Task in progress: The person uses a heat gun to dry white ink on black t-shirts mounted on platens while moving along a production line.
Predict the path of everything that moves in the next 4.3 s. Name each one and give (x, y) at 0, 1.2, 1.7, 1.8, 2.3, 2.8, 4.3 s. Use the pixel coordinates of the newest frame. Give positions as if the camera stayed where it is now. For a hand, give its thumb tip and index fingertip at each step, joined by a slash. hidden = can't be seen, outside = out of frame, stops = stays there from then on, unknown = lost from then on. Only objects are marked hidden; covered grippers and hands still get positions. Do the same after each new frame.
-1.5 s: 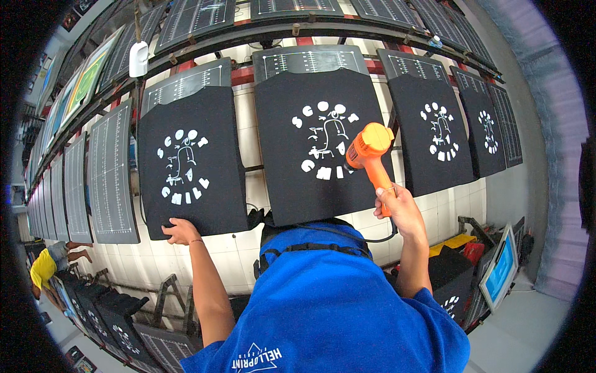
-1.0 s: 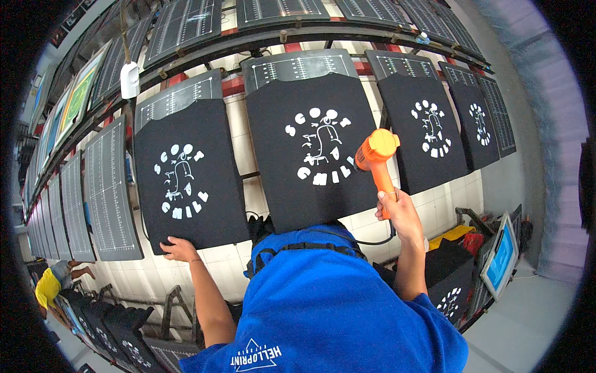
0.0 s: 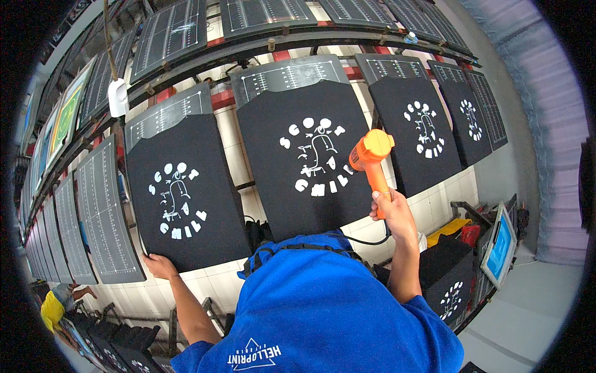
orange heat gun: (372, 157) (312, 179) (338, 120) (327, 119) (328, 105) (322, 105) (295, 121)
white hanging socket with black power cord: (118, 99) (121, 101) (79, 156) (64, 189) (126, 189) (111, 129) (152, 117)
left hand: (149, 255)/(141, 254) (143, 246)/(139, 245) (135, 276)/(131, 277) (140, 288)/(137, 289) (178, 282)/(177, 283) (180, 258)/(180, 261) (182, 259)/(181, 261)
right hand: (376, 191)/(375, 197) (333, 212)/(333, 214) (346, 154)/(344, 159) (339, 152)/(337, 157) (336, 137)/(335, 141) (333, 137)/(333, 142) (317, 151)/(317, 156)

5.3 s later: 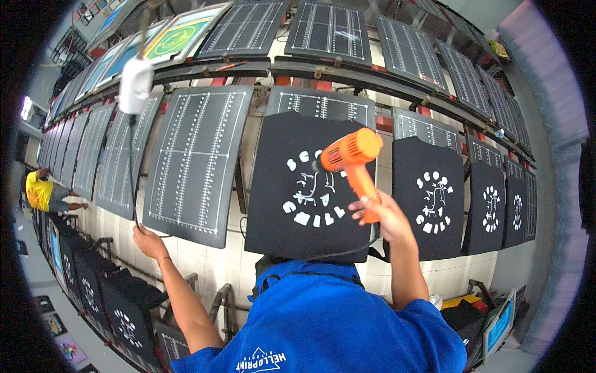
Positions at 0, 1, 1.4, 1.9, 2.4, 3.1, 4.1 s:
orange heat gun: (354, 159) (361, 157) (360, 159) (362, 154) (367, 161) (346, 153) (343, 148)
white hanging socket with black power cord: (136, 87) (122, 106) (122, 116) (132, 103) (127, 124) (151, 88) (151, 88)
left hand: (140, 225)/(140, 228) (132, 205)/(132, 208) (130, 214)/(130, 216) (130, 210)/(134, 211) (135, 212)/(138, 216) (156, 213)/(152, 211) (263, 181)/(255, 163)
right hand: (364, 197)/(358, 194) (360, 189)/(360, 196) (359, 192)/(359, 198) (362, 187)/(361, 194) (364, 193)/(362, 199) (349, 187)/(347, 191) (347, 181)/(347, 186)

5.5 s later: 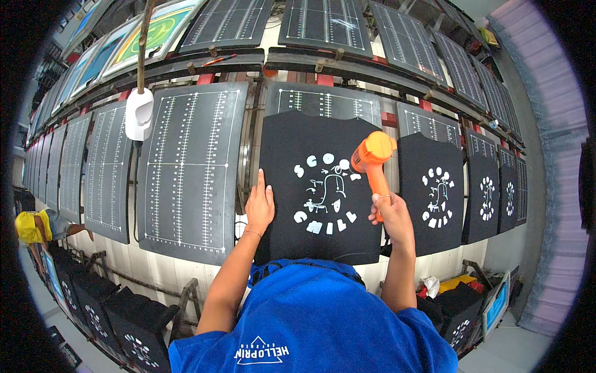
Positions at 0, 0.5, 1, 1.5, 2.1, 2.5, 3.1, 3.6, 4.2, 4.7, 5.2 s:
orange heat gun: (373, 159) (348, 162) (350, 146) (346, 140) (348, 146) (335, 149) (327, 149) (328, 141) (309, 152) (310, 156) (328, 167)
left hand: (269, 189)/(260, 170) (269, 188)/(260, 170) (270, 188)/(260, 171) (270, 188)/(260, 170) (270, 188)/(260, 170) (270, 188)/(260, 170) (270, 187)/(254, 171) (270, 187)/(255, 172) (268, 202)/(252, 188) (273, 224)/(253, 207) (270, 226)/(260, 212)
right hand: (375, 195)/(372, 199) (356, 199)/(353, 201) (355, 183)/(353, 186) (353, 176)/(351, 181) (356, 183)/(355, 187) (349, 185)/(346, 188) (341, 185)/(340, 188) (338, 177)/(338, 182) (323, 189)/(324, 192) (324, 191)/(325, 196) (335, 206)/(335, 208)

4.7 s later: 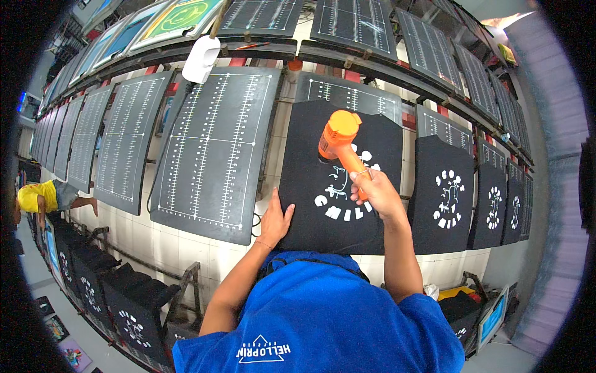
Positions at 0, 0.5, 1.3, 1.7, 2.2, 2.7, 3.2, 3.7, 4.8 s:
orange heat gun: (341, 140) (357, 151) (365, 158) (351, 166) (370, 166) (372, 156) (370, 153) (368, 178) (348, 179)
left hand: (293, 206)/(274, 188) (289, 208)/(280, 194) (289, 206)/(285, 198) stops
right hand: (351, 173)/(351, 179) (361, 188)/(359, 191) (363, 195)/(360, 198) (354, 204)/(352, 208) (370, 201)/(367, 204) (371, 190)/(368, 194) (369, 188)/(365, 193) (369, 216)/(366, 220) (348, 220)/(347, 221)

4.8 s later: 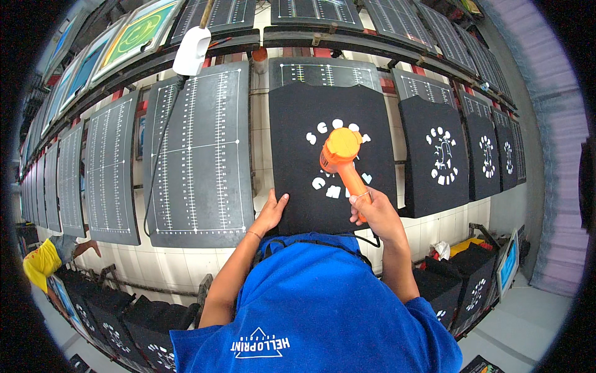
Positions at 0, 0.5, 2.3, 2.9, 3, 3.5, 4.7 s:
orange heat gun: (342, 156) (357, 161) (393, 167) (395, 168) (397, 172) (394, 183) (381, 180)
left hand: (286, 195)/(280, 187) (285, 196)/(281, 188) (286, 195)/(279, 188) (279, 194)/(272, 198) stops
right hand: (352, 196)/(351, 198) (367, 202)/(364, 202) (396, 200)/(392, 207) (399, 204)/(394, 207) (401, 206)/(396, 210) (401, 217)/(396, 220) (383, 218)/(378, 219)

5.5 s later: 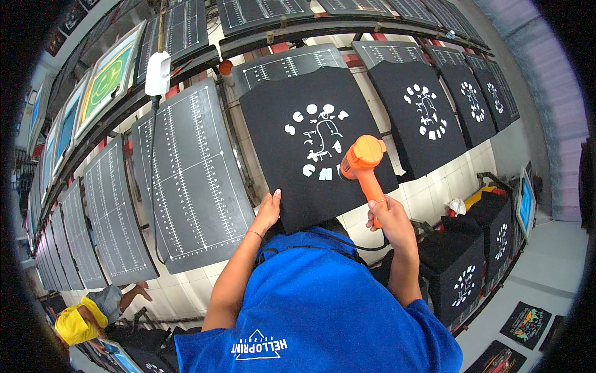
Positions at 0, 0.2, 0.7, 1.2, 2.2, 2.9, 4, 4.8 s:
orange heat gun: (363, 163) (359, 161) (340, 158) (340, 163) (329, 156) (319, 150) (380, 147) (363, 88)
right hand: (371, 200)/(369, 204) (365, 199)/(363, 203) (352, 197)/(350, 200) (352, 203)/(352, 206) (344, 193)/(343, 197) (332, 189)/(332, 193) (385, 180)/(384, 186) (382, 114)/(382, 123)

